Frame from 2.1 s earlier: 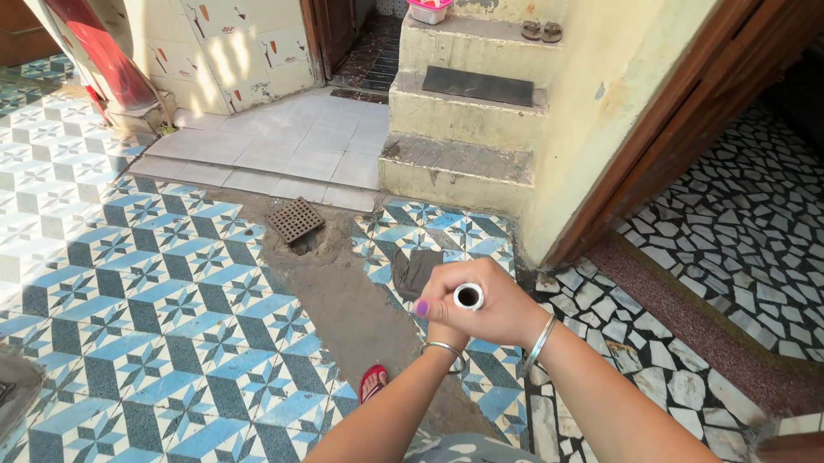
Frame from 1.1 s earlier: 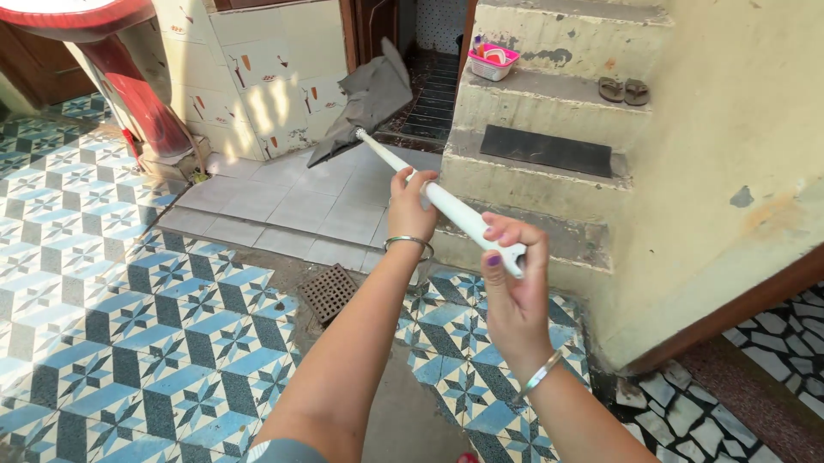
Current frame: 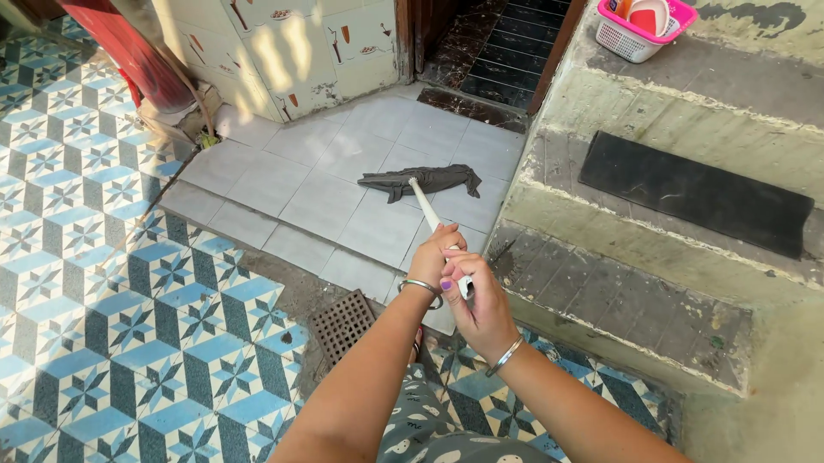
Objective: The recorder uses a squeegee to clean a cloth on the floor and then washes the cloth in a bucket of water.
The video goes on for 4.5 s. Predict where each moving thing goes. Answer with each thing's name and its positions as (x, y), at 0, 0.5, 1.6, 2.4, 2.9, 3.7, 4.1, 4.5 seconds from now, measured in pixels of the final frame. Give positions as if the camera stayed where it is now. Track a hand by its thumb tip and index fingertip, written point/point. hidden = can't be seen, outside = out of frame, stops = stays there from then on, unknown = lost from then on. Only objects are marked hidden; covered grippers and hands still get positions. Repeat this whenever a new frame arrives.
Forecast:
white long-handled floor squeegee: (430, 216) (403, 79) (321, 208) (384, 73) (355, 74) (126, 195) (254, 163) (333, 105)
dark grey floor cloth: (425, 180) (399, 41) (322, 158) (391, 24) (359, 29) (125, 160) (259, 116) (330, 63)
left hand: (459, 254)/(461, 249) (422, 125)/(427, 121) (364, 258)/(371, 247) (398, 134)/(402, 130) (375, 134)/(383, 125) (220, 248)/(236, 237) (290, 238)/(289, 229) (362, 173)/(362, 163)
right hand: (441, 283)/(454, 277) (406, 115)/(412, 96) (266, 262)/(280, 252) (344, 95)/(351, 87) (312, 91)/(322, 83) outside/(22, 197) (207, 190)/(212, 215) (304, 113)/(307, 139)

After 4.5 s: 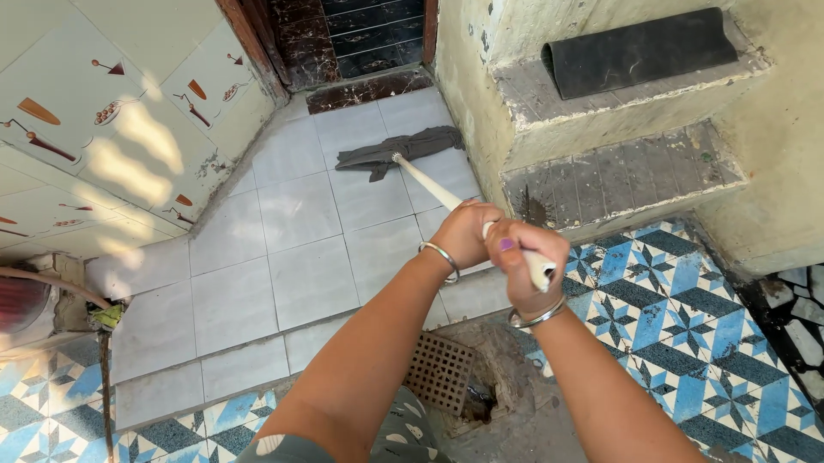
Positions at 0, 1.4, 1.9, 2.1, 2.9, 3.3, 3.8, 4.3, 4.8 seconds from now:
white long-handled floor squeegee: (444, 197) (514, 373) (377, 197) (329, 199) outside (429, 374) (300, 218) (180, 257) (133, 329)
dark grey floor cloth: (402, 148) (431, 303) (303, 149) (250, 159) (347, 460) (321, 331) (222, 182) (75, 244) (14, 323)
left hand: (505, 244)/(496, 234) (617, 436)/(595, 411) (455, 236)/(449, 230) (413, 225)/(405, 221) outside/(590, 452) (530, 399)/(518, 388) (388, 245)/(381, 243) (295, 236)/(289, 242) (253, 303)/(245, 311)
right hand: (503, 238)/(511, 265) outside (474, 226)/(464, 222) (416, 214)/(412, 212) outside outside (382, 250)/(371, 242) (242, 225)/(252, 231) (202, 330)/(195, 332)

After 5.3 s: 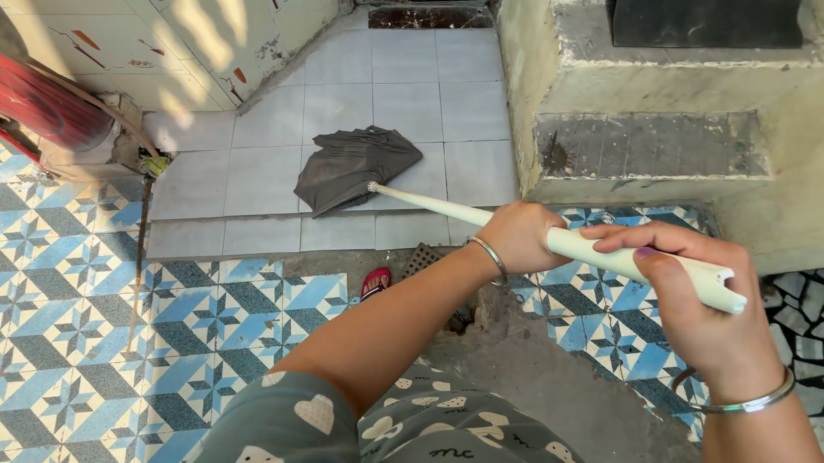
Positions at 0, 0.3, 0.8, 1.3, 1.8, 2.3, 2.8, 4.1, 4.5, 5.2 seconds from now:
white long-handled floor squeegee: (470, 215) (595, 291) (456, 321) (142, 371) (149, 446) outside outside outside outside outside
dark grey floor cloth: (354, 167) (489, 224) (371, 251) (77, 330) (21, 425) outside outside outside outside outside
left hand: (572, 261)/(553, 252) (711, 369)/(690, 353) (563, 389)/(550, 362) (277, 367)/(272, 353) (280, 422)/(273, 408) outside outside outside outside outside
right hand: (643, 257)/(608, 256) outside/(800, 395) (622, 461)/(580, 442) (182, 462)/(176, 451) outside outside outside outside outside outside

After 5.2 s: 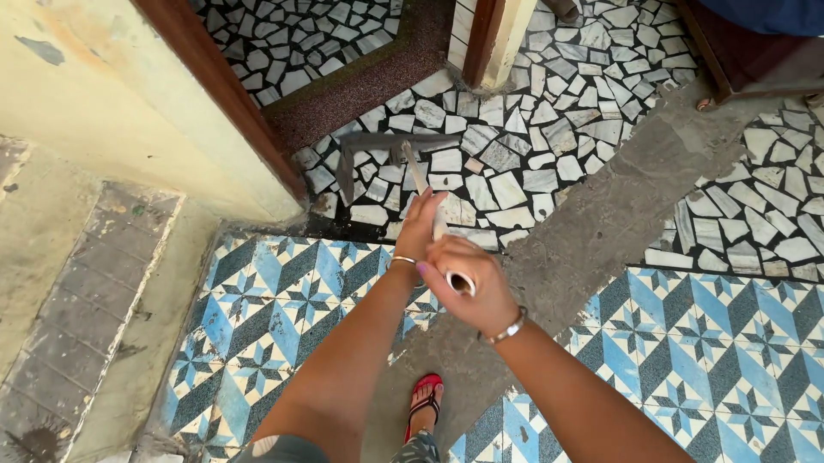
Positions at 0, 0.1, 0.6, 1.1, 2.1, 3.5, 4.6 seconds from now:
white long-handled floor squeegee: (422, 186) (424, 167) (450, 279) outside (594, 158) (633, 80) outside
dark grey floor cloth: (382, 145) (380, 121) (401, 205) outside (428, 180) (625, 16) outside
left hand: (452, 236)/(444, 197) (446, 212)/(453, 180) (488, 329)/(490, 311) outside (567, 196)/(587, 177) (624, 149)/(637, 137) (727, 26)/(740, 11)
right hand: (425, 265)/(434, 275) (427, 229)/(435, 235) (474, 375)/(483, 385) outside outside/(805, 21) (718, 101)/(710, 118) outside

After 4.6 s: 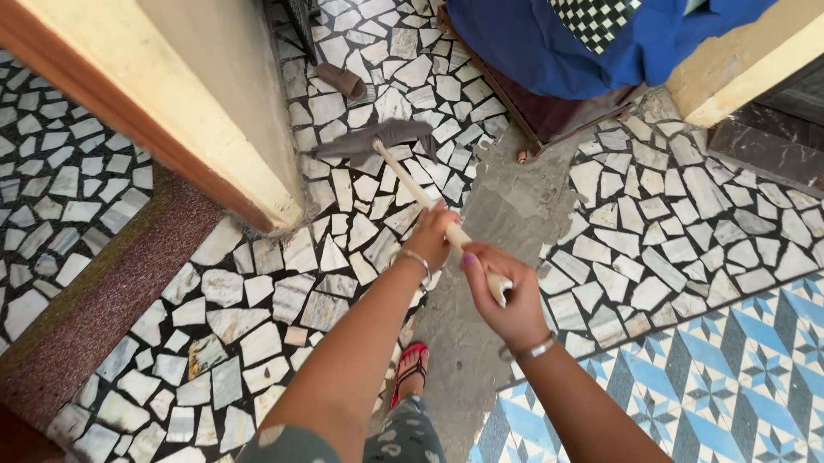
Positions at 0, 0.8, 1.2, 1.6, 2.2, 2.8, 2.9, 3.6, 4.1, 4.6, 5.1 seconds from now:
white long-handled floor squeegee: (422, 197) (492, 132) (482, 173) (513, 376) outside outside outside outside outside outside outside
dark grey floor cloth: (380, 139) (452, 57) (451, 82) (467, 279) outside outside outside outside outside outside outside
left hand: (451, 238)/(457, 223) (513, 195)/(522, 185) (496, 227)/(505, 220) (540, 397)/(549, 383) outside outside outside outside outside outside outside
right hand: (472, 263)/(470, 276) (552, 187)/(541, 201) (528, 242)/(530, 257) outside outside unknown

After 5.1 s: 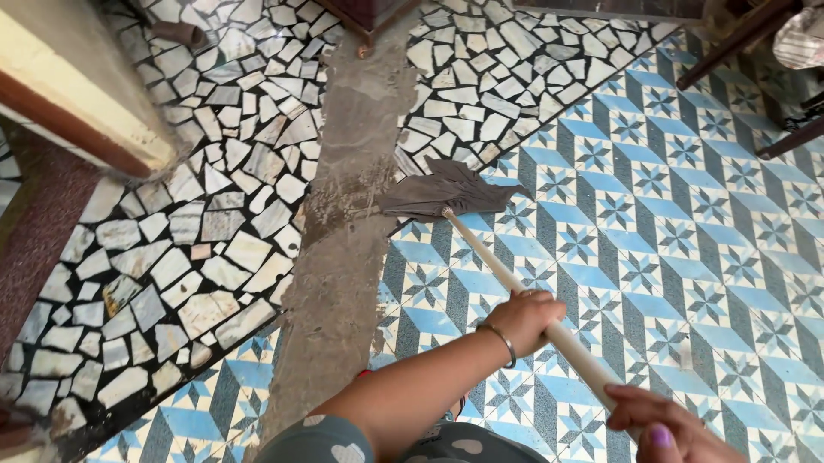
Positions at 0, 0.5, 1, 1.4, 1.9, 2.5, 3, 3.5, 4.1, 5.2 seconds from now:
white long-handled floor squeegee: (510, 283) (517, 183) (484, 30) (483, 6) (497, 119) (492, 106) outside (498, 92) (437, 243) (613, 172)
dark grey floor cloth: (448, 192) (489, 109) outside outside (470, 49) (495, 42) outside (498, 20) (444, 176) (640, 107)
left hand: (550, 333)/(554, 325) (530, 246)/(550, 213) (491, 97)/(501, 77) (501, 67)/(504, 54) (536, 177)/(533, 166) (499, 174)/(507, 166) (517, 69)/(533, 35) (502, 163)/(518, 146) (470, 309)/(462, 305) (589, 226)/(614, 218)
right hand: (658, 419)/(628, 426) (573, 257)/(568, 267) (499, 50)/(496, 56) (505, 13)/(502, 23) (544, 140)/(531, 158) (485, 143)/(483, 148) (523, 9)/(523, 19) (496, 112)/(493, 115) (426, 292)/(414, 303) (600, 221)/(603, 215)

